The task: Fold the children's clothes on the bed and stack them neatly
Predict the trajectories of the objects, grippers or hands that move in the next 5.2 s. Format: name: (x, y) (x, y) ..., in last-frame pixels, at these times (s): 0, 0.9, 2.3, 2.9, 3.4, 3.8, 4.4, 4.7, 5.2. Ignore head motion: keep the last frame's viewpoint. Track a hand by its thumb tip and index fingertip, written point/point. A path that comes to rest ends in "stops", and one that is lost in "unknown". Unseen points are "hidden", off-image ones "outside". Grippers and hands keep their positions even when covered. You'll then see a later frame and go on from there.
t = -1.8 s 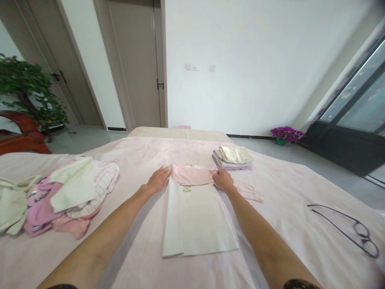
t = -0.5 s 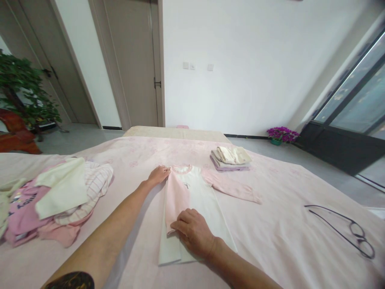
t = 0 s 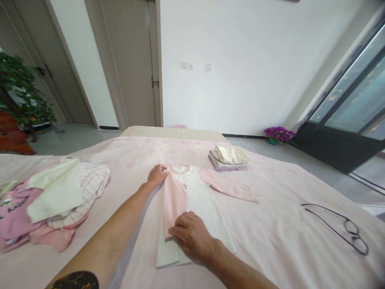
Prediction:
white child's shirt with pink sleeves: (189, 206) (189, 206) (193, 210) (197, 216) (194, 214) (190, 213) (186, 213) stops
left hand: (167, 172)/(165, 169) (167, 173)/(167, 166) (186, 286)/(196, 246) (195, 189)/(196, 184) (179, 178)/(179, 171) (163, 168)/(161, 161) (158, 173)/(155, 166) (162, 179)/(159, 170) (161, 186)/(159, 174)
right hand: (172, 236)/(171, 235) (170, 241)/(171, 238) (244, 188)/(244, 181) (205, 184)/(201, 184) (220, 221)/(217, 205) (212, 224)/(207, 204) (211, 225)/(202, 217) (215, 244)/(205, 234) (211, 253)/(209, 256)

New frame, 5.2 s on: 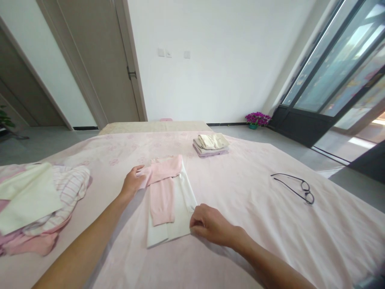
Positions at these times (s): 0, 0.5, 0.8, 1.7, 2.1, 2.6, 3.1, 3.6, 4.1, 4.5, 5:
left hand: (147, 177)/(144, 166) (145, 169)/(140, 159) (160, 175)/(160, 165) (197, 211)/(201, 210) (199, 217)/(202, 215) (172, 180)/(174, 176) unknown
right hand: (195, 225)/(193, 227) (184, 196)/(181, 184) (189, 168)/(185, 165) (183, 161)/(182, 161) (182, 160)/(183, 159) (187, 167)/(184, 163) (180, 169)/(177, 168) (191, 175)/(188, 170) (187, 218)/(181, 215) (184, 223)/(176, 219) (194, 174)/(187, 168)

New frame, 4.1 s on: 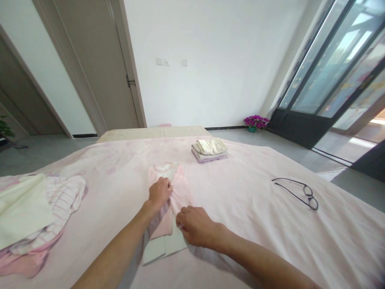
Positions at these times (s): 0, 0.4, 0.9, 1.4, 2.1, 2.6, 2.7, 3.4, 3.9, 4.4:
left hand: (170, 185)/(169, 187) (167, 185)/(167, 185) (182, 200)/(182, 188) (173, 194)/(174, 189) (174, 191)/(176, 184) (185, 219)/(189, 199) (186, 229)/(191, 206) (156, 251)/(163, 249) (160, 252)/(160, 255) (156, 252)/(161, 250)
right hand: (185, 229)/(178, 227) (182, 235)/(173, 232) (192, 181)/(185, 175) (183, 170)/(178, 168) (182, 170)/(177, 165) (180, 171)/(175, 170) (178, 173)/(173, 170) (184, 206)/(178, 197) (195, 240)/(194, 242) (196, 231)/(194, 235)

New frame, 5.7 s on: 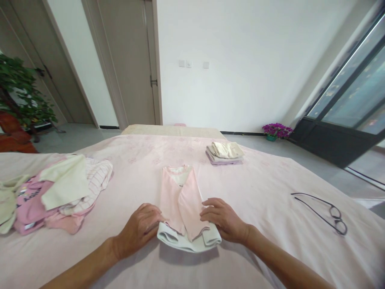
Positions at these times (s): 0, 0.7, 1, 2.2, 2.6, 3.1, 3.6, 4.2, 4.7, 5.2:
white child's shirt with pink sleeves: (183, 209) (181, 195) (181, 195) (181, 193) (181, 194) (181, 186) (182, 198) (181, 180) stops
left hand: (163, 224)/(166, 222) (164, 194)/(158, 203) (162, 197)/(157, 195) (160, 208)/(167, 199) (162, 208)/(168, 198) (163, 190)/(163, 195) (160, 207)/(165, 201) (165, 177)/(164, 183) (166, 171)/(162, 177) (168, 173)/(168, 172)
right hand: (207, 223)/(200, 220) (198, 189)/(200, 196) (200, 191)/(201, 186) (205, 202)/(196, 194) (201, 199)/(194, 190) (202, 199)/(194, 187) (200, 201)/(194, 199) (199, 181)/(199, 183) (197, 179)/(200, 182) (198, 180)/(198, 178)

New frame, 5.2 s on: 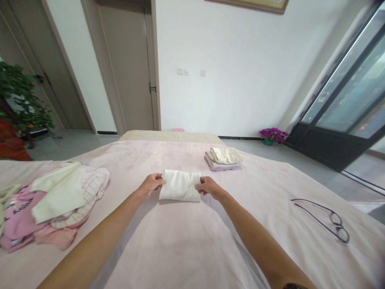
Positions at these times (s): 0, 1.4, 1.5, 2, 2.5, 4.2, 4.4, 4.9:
white child's shirt with pink sleeves: (180, 186) (179, 200) (181, 201) (182, 202) (182, 196) (228, 151) (225, 150) (229, 151)
left hand: (166, 181)/(166, 180) (162, 195)/(160, 187) (160, 196)/(160, 188) (174, 218)/(181, 206) (171, 208)/(178, 204) (164, 193)/(165, 186) (164, 193)/(166, 187) (164, 193)/(168, 190)
right hand: (197, 188)/(197, 186) (199, 190)/(197, 185) (201, 191)/(198, 185) (199, 200)/(193, 191) (179, 210)/(173, 196) (235, 155)/(238, 151) (230, 148)/(234, 143) (214, 152)/(215, 148)

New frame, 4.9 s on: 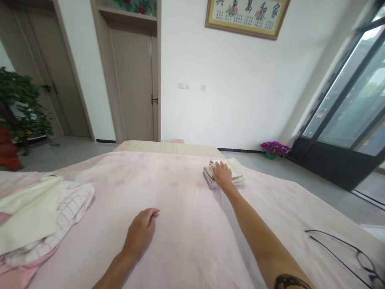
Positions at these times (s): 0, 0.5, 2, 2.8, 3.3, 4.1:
pink child's shirt with cream sleeves: (21, 215) (21, 215) (4, 228) outside (109, 260) (136, 253)
left hand: (153, 218)/(159, 213) (144, 216)/(150, 205) (29, 204)/(33, 206) outside/(3, 181) (183, 232)/(192, 214) (137, 224)/(141, 217)
right hand: (213, 169)/(214, 163) (185, 229)/(185, 214) (187, 226)/(186, 214) (188, 226)/(186, 214) (206, 213)/(199, 207) (180, 249)/(179, 246)

